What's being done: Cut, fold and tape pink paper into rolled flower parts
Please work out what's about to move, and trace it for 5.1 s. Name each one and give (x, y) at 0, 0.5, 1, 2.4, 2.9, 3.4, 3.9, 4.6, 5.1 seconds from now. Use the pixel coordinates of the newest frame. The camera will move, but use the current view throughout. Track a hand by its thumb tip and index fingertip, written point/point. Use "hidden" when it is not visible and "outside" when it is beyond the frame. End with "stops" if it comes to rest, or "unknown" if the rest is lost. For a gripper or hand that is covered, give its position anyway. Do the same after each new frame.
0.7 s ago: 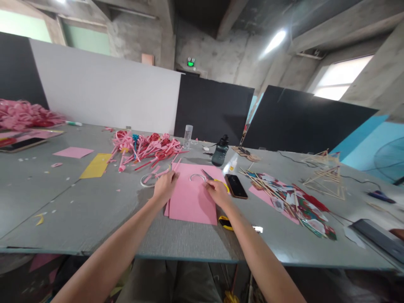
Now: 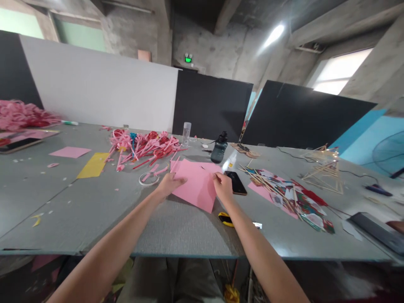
pink paper sheets: (194, 183) (193, 177) (194, 181) (192, 177) (195, 184) (192, 185) (190, 183) (194, 175) (190, 174)
left hand: (187, 178)/(183, 183) (183, 175)/(182, 174) (186, 178)/(184, 175) (182, 170)/(179, 176) (185, 174)/(183, 179) (186, 181)/(184, 174) (186, 180)/(185, 174) (190, 182)/(188, 177) (186, 180)/(185, 179)
right hand: (212, 173)/(212, 181) (218, 170)/(212, 175) (217, 170)/(212, 176) (206, 179)/(207, 182) (206, 178)/(206, 181) (204, 179)/(204, 185) (202, 181)/(205, 188) unknown

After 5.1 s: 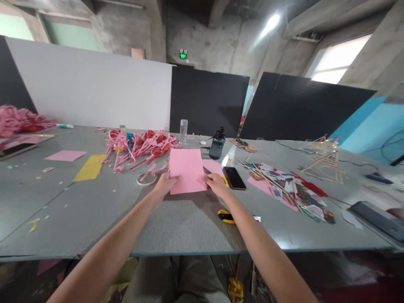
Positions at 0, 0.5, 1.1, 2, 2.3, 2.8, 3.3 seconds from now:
left hand: (184, 177)/(183, 177) (183, 177)/(182, 176) (185, 179)/(184, 179) (182, 180)/(182, 180) (181, 178)/(181, 177) (177, 173)/(177, 172) (184, 188)/(189, 184)
right hand: (200, 176)/(207, 187) (200, 179)/(205, 186) (202, 176)/(207, 184) (205, 177)/(206, 185) (203, 179)/(204, 186) (205, 178)/(205, 184) (208, 171)/(209, 179)

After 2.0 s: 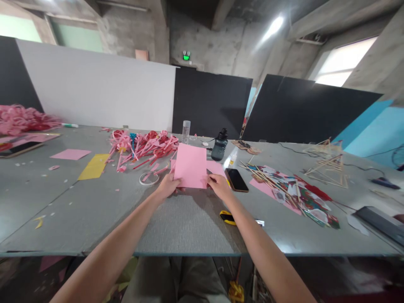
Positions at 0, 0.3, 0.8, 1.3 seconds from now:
pink paper sheets: (191, 166) (190, 171) (191, 170) (189, 177)
left hand: (184, 181)/(184, 181) (183, 179)/(183, 178) (179, 174)/(179, 173) (186, 189)/(191, 185)

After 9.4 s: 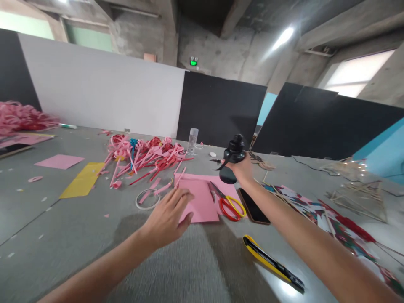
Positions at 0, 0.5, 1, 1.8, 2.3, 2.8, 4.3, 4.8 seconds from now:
pink paper sheets: (198, 200) (198, 200) (198, 200) (198, 200) (198, 200) (197, 197) (204, 179) (191, 185)
dark water bottle with black lid: (232, 161) (222, 156) (225, 158) stops
left hand: (188, 212)/(195, 200) (187, 224)/(190, 226) (187, 228)/(189, 231) (185, 222)/(192, 220) (184, 227)/(194, 223) (185, 216)/(194, 213) (204, 212)/(201, 208) (197, 207)/(193, 214)
right hand: (221, 160)/(236, 152) (216, 154)/(229, 151) (222, 164)/(230, 157) (208, 206)/(206, 194) (210, 209)/(205, 193) (213, 205)/(213, 186) (212, 203)/(216, 194) (204, 204)/(202, 209)

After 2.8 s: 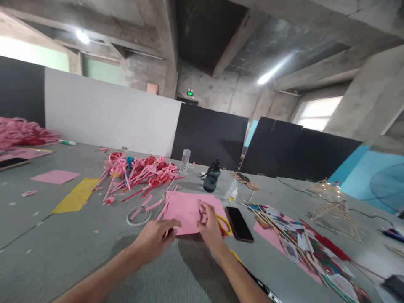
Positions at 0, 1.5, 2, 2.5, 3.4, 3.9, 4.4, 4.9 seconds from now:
pink paper sheets: (186, 213) (192, 195) (180, 200) (183, 210) (188, 209) (192, 205) stops
left hand: (172, 229)/(181, 226) (189, 223)/(188, 222) (184, 220)/(180, 227) (183, 225)/(180, 229) (185, 219)/(182, 217) (183, 215)/(175, 228) (184, 213)/(174, 226) unknown
right hand: (200, 221)/(200, 202) (197, 215)/(201, 208) (190, 216)/(189, 221) (204, 207)/(203, 210) (202, 206)/(200, 207) (207, 204)/(203, 208) (202, 207)/(199, 208) (200, 210)/(198, 217)

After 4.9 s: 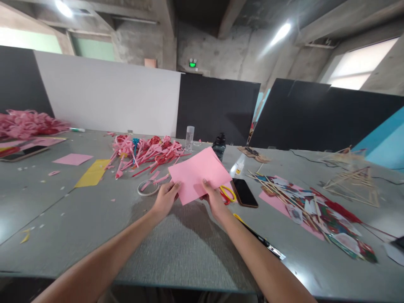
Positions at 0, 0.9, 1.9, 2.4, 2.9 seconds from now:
right hand: (203, 179)/(203, 187) (208, 177)/(197, 188) (205, 179)/(202, 190) (223, 175)/(216, 178) unknown

